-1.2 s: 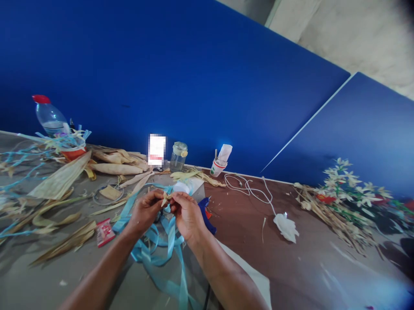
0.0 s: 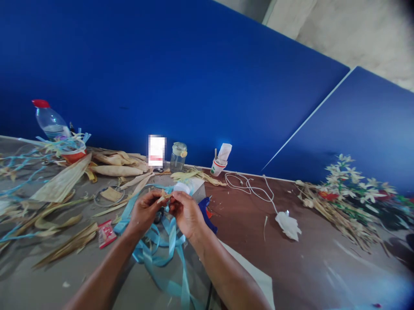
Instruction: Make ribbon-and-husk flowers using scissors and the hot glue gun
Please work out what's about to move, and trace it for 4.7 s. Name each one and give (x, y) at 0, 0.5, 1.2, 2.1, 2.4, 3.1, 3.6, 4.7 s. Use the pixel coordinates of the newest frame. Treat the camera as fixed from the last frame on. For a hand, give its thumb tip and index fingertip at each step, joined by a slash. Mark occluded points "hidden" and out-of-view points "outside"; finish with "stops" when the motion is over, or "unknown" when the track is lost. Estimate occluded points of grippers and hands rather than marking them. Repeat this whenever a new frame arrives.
small folded corn-husk petal piece: (163, 198) (164, 193) (157, 190) (167, 199) (166, 201) (166, 199) (166, 202) (158, 193)
left hand: (168, 199)/(166, 199) (164, 195)/(165, 198) (161, 194)/(161, 199) (163, 203)/(163, 203) (164, 202)/(165, 205) (163, 197)/(165, 200) (168, 200)/(167, 198) (160, 195)/(159, 193)
right hand: (174, 194)/(174, 196) (178, 191)/(175, 194) (172, 197)/(173, 197) (176, 191)/(173, 195) (169, 200)/(169, 197) (175, 190)/(173, 203) (172, 198)/(174, 204) (177, 208)/(178, 203)

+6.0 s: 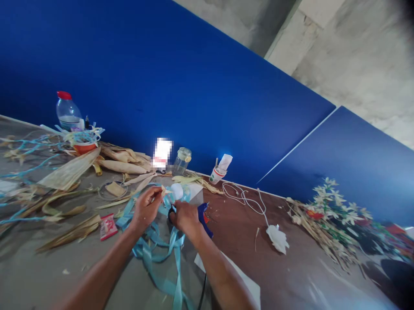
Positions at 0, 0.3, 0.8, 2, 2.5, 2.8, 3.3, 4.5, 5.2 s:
black-handled scissors: (171, 212) (177, 209) (203, 200) (184, 209) stops
long light-blue ribbon: (160, 240) (160, 240) (164, 233) stops
right hand: (174, 213)/(175, 207) (176, 213)/(175, 206) (197, 203)/(194, 195) (181, 217)/(176, 215) (181, 216)/(175, 215) (181, 217)/(175, 216) (181, 216)/(175, 216) (183, 214)/(176, 216) (184, 212)/(177, 216)

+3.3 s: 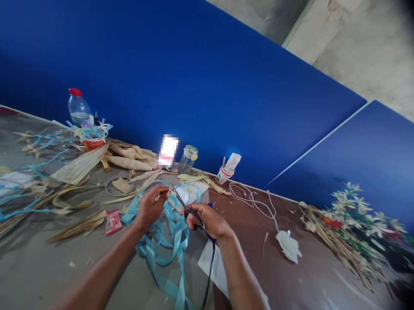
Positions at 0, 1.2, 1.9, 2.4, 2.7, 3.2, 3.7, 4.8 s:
black-handled scissors: (186, 209) (187, 210) (186, 210) (186, 211) (186, 210) (186, 211) (184, 206) (167, 212)
right hand: (185, 217)/(179, 215) (187, 215)/(180, 215) (188, 213)/(180, 216) (190, 213)/(180, 217) (189, 212)/(180, 217) (186, 213)/(181, 218) (179, 212)/(181, 204) (166, 218)/(172, 209)

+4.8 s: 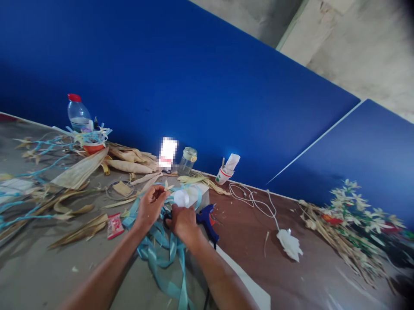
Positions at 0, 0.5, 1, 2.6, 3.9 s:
small folded corn-husk petal piece: (168, 188) (161, 183) (163, 185) (168, 188) hidden
black-handled scissors: (168, 214) (174, 207) (179, 203) hidden (181, 201)
left hand: (169, 191)/(164, 190) (164, 187)/(159, 188) (166, 188)/(161, 189) (169, 193)/(167, 195) (173, 199)/(174, 201)
right hand: (167, 220)/(173, 211) (175, 207)/(180, 203) (181, 203)/(185, 199) (169, 194)/(168, 192) (188, 201)/(186, 202)

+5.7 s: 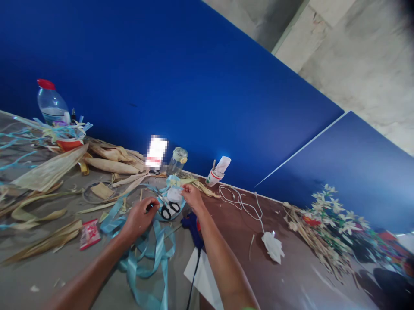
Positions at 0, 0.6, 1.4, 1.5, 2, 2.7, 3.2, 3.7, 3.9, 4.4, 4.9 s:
long pale corn-husk strip: (135, 183) (135, 183) (134, 182) (134, 182) (136, 193) (154, 198) (159, 195) (161, 195) (165, 188) (135, 191) (130, 192)
left hand: (159, 205)/(159, 208) (135, 189)/(137, 191) (130, 191)/(126, 186) (129, 189)/(126, 186) (142, 191)/(143, 192) (160, 202)/(158, 204) (156, 199)/(155, 202) (157, 202)/(154, 203) (147, 198)/(146, 197) (150, 194)/(152, 196) (145, 191)/(144, 196)
right hand: (181, 191)/(180, 188) (150, 205)/(147, 201) unknown

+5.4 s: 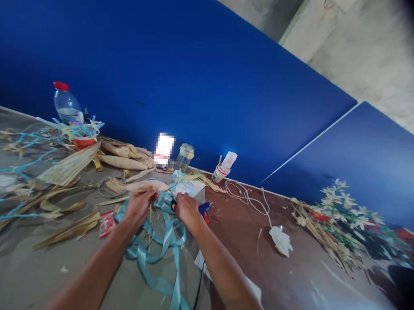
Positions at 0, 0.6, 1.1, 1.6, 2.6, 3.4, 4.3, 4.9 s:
black-handled scissors: (173, 204) (176, 198) (173, 202) (171, 203) (179, 196) (186, 187) (162, 205) (165, 203)
left hand: (159, 187)/(157, 189) (158, 187)/(156, 188) (161, 190)/(162, 187) (155, 187)/(151, 193) (153, 184)/(151, 187) (160, 187)/(159, 186) (150, 182)/(146, 180) (157, 185)/(155, 186)
right hand: (177, 206)/(178, 200) (181, 200)/(180, 196) (173, 204)/(172, 199) (177, 199)/(175, 198) (172, 195)/(172, 190) (178, 192)/(183, 184) (157, 213)/(156, 202) (154, 211)/(155, 200)

